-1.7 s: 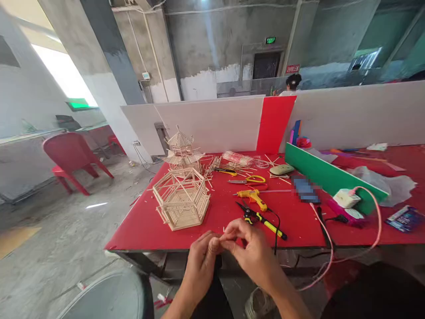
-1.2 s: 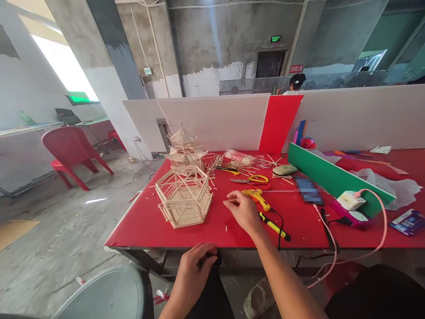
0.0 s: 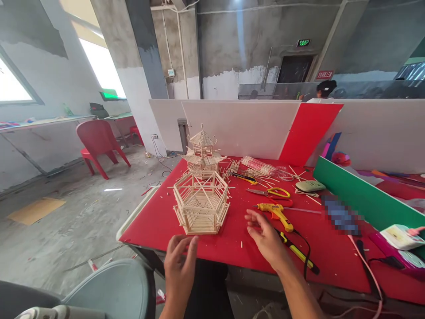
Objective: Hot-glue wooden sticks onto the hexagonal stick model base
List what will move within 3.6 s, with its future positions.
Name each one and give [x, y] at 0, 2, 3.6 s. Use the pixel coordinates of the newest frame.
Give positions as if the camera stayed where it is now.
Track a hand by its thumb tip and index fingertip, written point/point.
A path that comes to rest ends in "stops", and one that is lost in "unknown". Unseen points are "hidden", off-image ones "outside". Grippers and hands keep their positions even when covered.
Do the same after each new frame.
left hand: [196, 239]/[197, 245] [177, 212]/[178, 207] [177, 212]/[177, 208]
right hand: [248, 227]/[245, 214] [226, 221]/[233, 199] [226, 216]/[237, 199]

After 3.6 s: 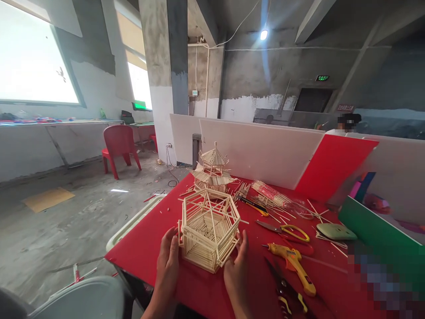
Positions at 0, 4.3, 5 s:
left hand: [175, 236]/[176, 229] [168, 185]/[169, 185] [186, 189]/[188, 190]
right hand: [230, 251]/[245, 232] [227, 172]/[229, 175] [222, 165]/[225, 167]

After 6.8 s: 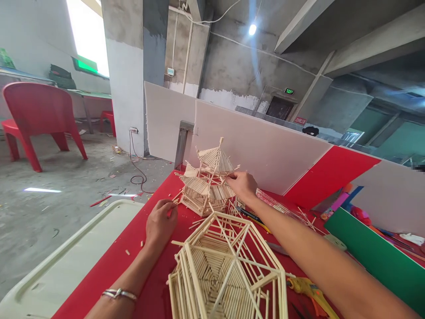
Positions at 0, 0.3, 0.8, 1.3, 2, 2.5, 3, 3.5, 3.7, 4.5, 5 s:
short wooden stick: [224, 175] [224, 176] [263, 177] [395, 312] [316, 274] [296, 258] [299, 263] [311, 265] [320, 270] [326, 277] [334, 284]
right hand: [225, 177]/[227, 178] [224, 178]/[227, 180] [264, 174]/[263, 176] [404, 311]/[366, 287] [331, 258]/[329, 261] [287, 228]/[287, 223] [288, 221]/[287, 216] [342, 307]/[324, 293] [342, 310]/[331, 284] [326, 307]/[322, 249] outside/[314, 256]

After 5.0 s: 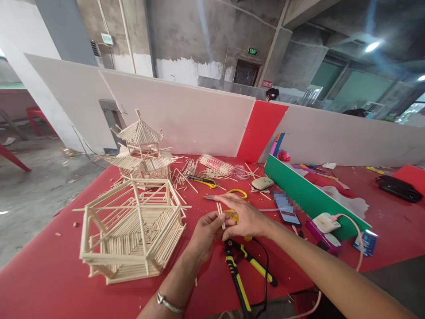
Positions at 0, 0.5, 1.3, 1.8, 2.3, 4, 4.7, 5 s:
short wooden stick: [218, 210] [219, 210] [201, 209] [204, 210] [204, 210] hidden hidden hidden
short wooden stick: [222, 214] [222, 213] [204, 208] [207, 210] [207, 210] hidden hidden hidden
handful of loose wooden sticks: [213, 174] [213, 174] [213, 174] [213, 174] [212, 169] [178, 250] [182, 265] [182, 265]
left hand: [228, 215]/[229, 219] [229, 215]/[231, 216] [210, 204]/[206, 210] [212, 205]/[210, 210] [212, 205]/[211, 211] [176, 252]/[178, 262] [183, 256]/[176, 273] [183, 255]/[180, 266]
right hand: [222, 240]/[214, 197] [223, 231]/[218, 190] [223, 181]/[223, 178] [226, 171]/[227, 167] [218, 174]/[219, 170] [181, 240]/[187, 230] [196, 242]/[200, 230] [194, 240]/[198, 230]

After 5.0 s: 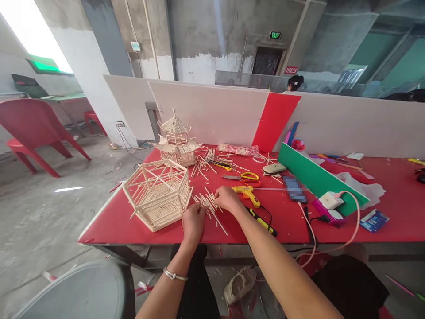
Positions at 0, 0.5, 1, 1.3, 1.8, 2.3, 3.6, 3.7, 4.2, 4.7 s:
left hand: [207, 205]/[205, 212] [206, 209]/[207, 210] [207, 214]/[210, 212] [206, 215]/[210, 217] [204, 217]/[211, 215] [205, 218]/[211, 220] [209, 213]/[211, 212] [209, 213]/[211, 213] [210, 214]/[213, 215] [210, 215]/[212, 220]
right hand: [213, 201]/[216, 196] [214, 195]/[216, 194] [210, 213]/[206, 213] [208, 213]/[204, 211] [207, 214]/[203, 207] [205, 210]/[201, 209] [217, 208]/[213, 209] [213, 208]/[208, 208] [211, 209]/[207, 206] [206, 212]/[204, 212]

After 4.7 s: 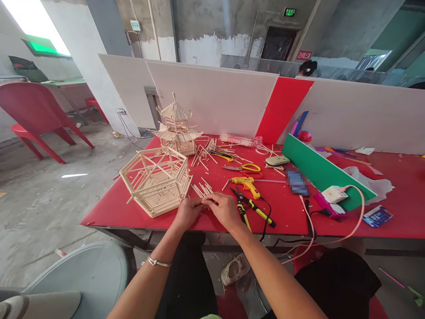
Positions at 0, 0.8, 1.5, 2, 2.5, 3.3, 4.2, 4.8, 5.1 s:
left hand: [207, 204]/[209, 208] [204, 203]/[206, 208] [201, 204]/[200, 213] [203, 203]/[204, 207] [203, 204]/[204, 210] [204, 207]/[206, 211] [205, 214]/[213, 210] [208, 216]/[213, 216] [205, 209]/[210, 210]
right hand: [204, 200]/[202, 200] [217, 193]/[214, 194] unknown

